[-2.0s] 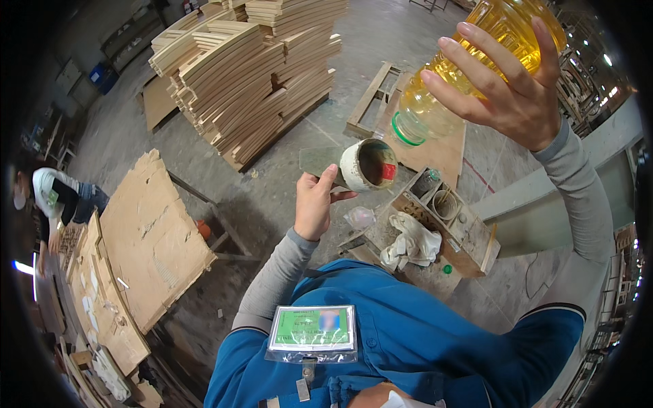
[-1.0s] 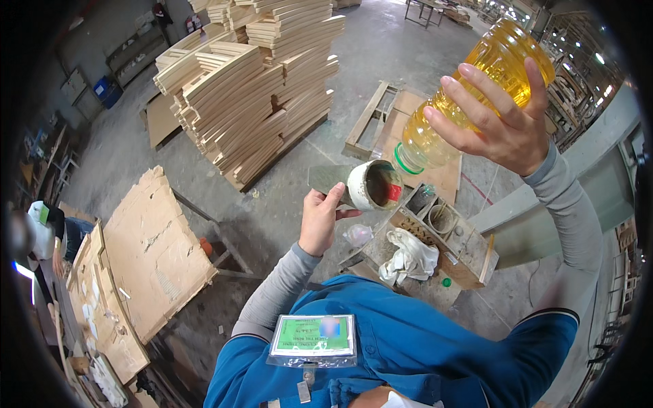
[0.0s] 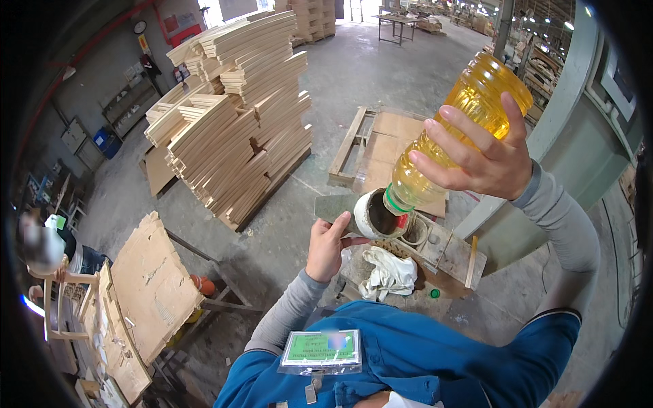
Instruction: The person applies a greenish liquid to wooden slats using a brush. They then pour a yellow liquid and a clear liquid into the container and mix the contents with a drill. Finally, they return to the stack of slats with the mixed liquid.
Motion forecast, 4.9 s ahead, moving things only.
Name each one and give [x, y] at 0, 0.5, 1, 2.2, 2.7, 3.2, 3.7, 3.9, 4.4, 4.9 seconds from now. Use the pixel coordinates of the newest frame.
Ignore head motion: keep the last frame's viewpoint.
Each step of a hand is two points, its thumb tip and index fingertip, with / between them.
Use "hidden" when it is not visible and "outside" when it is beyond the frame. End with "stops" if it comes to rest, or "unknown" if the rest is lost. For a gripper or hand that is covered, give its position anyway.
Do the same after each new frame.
white mixing cup with flat grey handle: [381, 214] [377, 221] [380, 219] [389, 217] [390, 218] [392, 219] [391, 220] [387, 221] [386, 224] [379, 228]
plastic bottle of yellow liquid: [459, 131] [456, 128] [458, 128] [469, 121] [470, 120] [471, 121] [474, 122] [473, 128] [457, 143] hidden
left hand: [348, 214]/[361, 216] [345, 221]/[358, 224] [348, 221]/[360, 223] [356, 218]/[369, 221] [356, 219]/[369, 220] [358, 220]/[370, 221] [357, 221]/[368, 224] [353, 222]/[364, 225] [351, 222]/[361, 229] [343, 228]/[351, 237]
right hand: [436, 150]/[422, 159] [431, 146]/[419, 153] [438, 143]/[423, 149] [447, 137]/[436, 144] [448, 136]/[436, 137] [449, 137]/[437, 140] [451, 136]/[439, 141] [452, 131]/[433, 141] [441, 109]/[437, 127] unknown

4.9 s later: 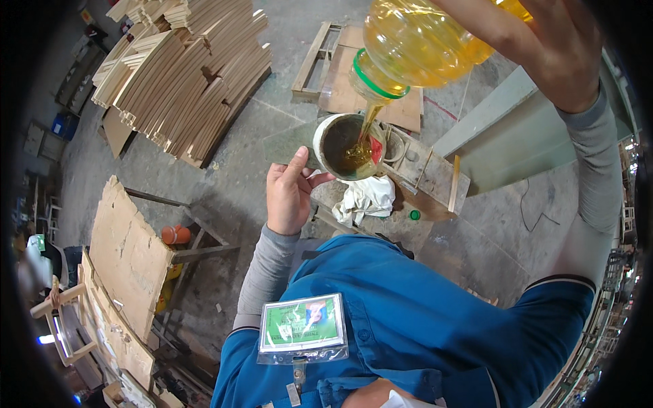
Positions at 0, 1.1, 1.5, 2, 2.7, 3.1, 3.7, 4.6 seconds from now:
white mixing cup with flat grey handle: [348, 147] [351, 141] [351, 143] [355, 149] [344, 138] [324, 122] [325, 123] [222, 183]
plastic bottle of yellow liquid: hidden hidden hidden hidden [446, 58] [420, 88] [407, 106] [360, 123]
left hand: [301, 149]/[312, 161] [309, 150]/[318, 157] [308, 150]/[314, 159] [309, 151]/[316, 159] [299, 155]/[309, 149] [295, 143]/[272, 114] [306, 152]/[282, 124] [199, 204]/[195, 191]

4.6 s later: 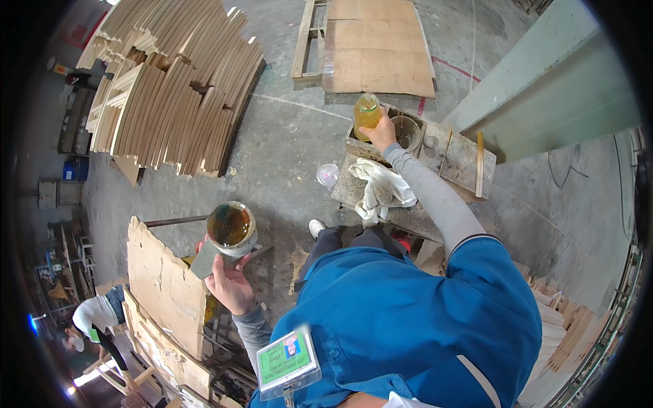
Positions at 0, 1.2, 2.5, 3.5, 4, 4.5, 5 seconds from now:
white mixing cup with flat grey handle: [232, 227] [272, 193] [241, 200] [247, 164] [282, 144] [276, 150] [285, 154]
plastic bottle of yellow liquid: [367, 116] [366, 129] stops
plastic bottle of clear liquid: hidden [379, 107] [379, 107] hidden outside outside outside
left hand: [215, 256]/[208, 242] [247, 222]/[255, 211] [224, 231]/[214, 214] [221, 200]/[210, 170] [236, 187]/[222, 145] [231, 196]/[217, 152] [240, 197]/[227, 151]
right hand: [360, 128]/[373, 110] [522, 371]/[487, 405] [376, 130]/[368, 106] unknown

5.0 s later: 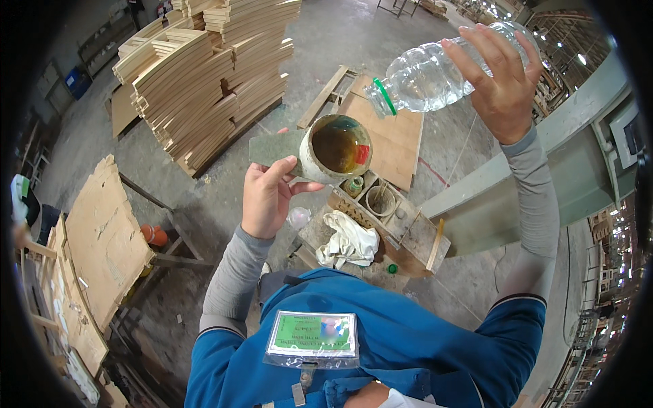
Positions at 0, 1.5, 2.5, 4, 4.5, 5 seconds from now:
white mixing cup with flat grey handle: [336, 149] hidden [345, 159] [192, 226] [133, 363] outside
plastic bottle of clear liquid: [449, 71] [440, 88] [419, 123] [376, 159] [372, 172] hidden
right hand: [473, 61]/[446, 43] [474, 89]/[461, 54] [421, 140]/[434, 101] [366, 164]/[379, 151] [390, 169]/[395, 157] [313, 184]/[312, 173]

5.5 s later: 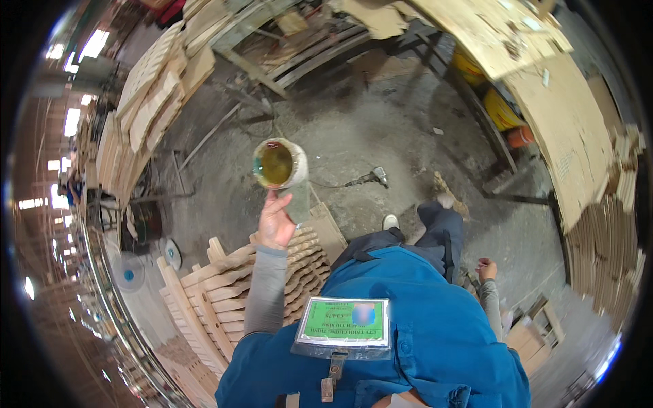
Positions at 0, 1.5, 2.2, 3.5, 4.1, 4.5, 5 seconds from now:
white mixing cup with flat grey handle: [280, 164] [322, 85] [355, 110] stops
metal mixing rod: hidden [365, 78] [365, 78] [351, 86] [337, 93] [327, 96] [344, 97]
grey power drill: [377, 176] [377, 176] [377, 176] [378, 125] [368, 117] [383, 166] [366, 120]
left hand: [290, 197]/[282, 177] [319, 105]/[319, 104] [353, 124]/[354, 123] [351, 86]/[352, 88] [337, 95]/[339, 96] [327, 98]/[330, 100] [343, 98]/[346, 99]
right hand: [483, 261]/[482, 259] [376, 179]/[377, 182] [367, 230]/[372, 236] [368, 132]/[375, 134] [361, 131]/[368, 123] [380, 176]/[389, 175] [361, 132]/[368, 126]

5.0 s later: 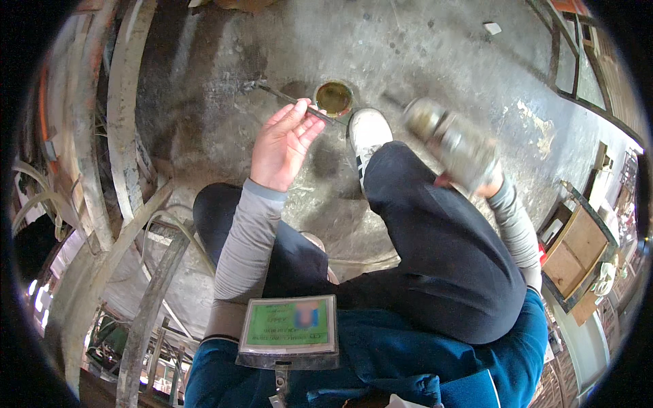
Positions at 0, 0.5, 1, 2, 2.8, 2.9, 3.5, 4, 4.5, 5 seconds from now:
metal mixing rod: [294, 102] [310, 107] [345, 106] [333, 115] [342, 110] [342, 110] [334, 110] [341, 109] [341, 105] [334, 108]
grey power drill: [451, 143] [409, 186] [383, 162] [361, 178] [371, 174] [369, 173] [364, 171] [373, 173] [373, 167] [367, 171]
left hand: [294, 108]/[305, 102] [315, 114]/[328, 109] [348, 112]/[361, 111] [339, 133]/[368, 137] [343, 119]/[352, 122] [341, 117]/[349, 120] [342, 113]/[343, 117] [349, 112]/[350, 119] [346, 105]/[349, 113] [342, 110]/[345, 114]
right hand: [444, 173]/[444, 142] [422, 202]/[420, 170] [404, 181]/[414, 161] [394, 184]/[400, 166] [399, 187]/[403, 166] [397, 186]/[404, 166] [392, 186]/[399, 165] [401, 188]/[407, 168] [398, 185]/[404, 163] [395, 183]/[402, 166]

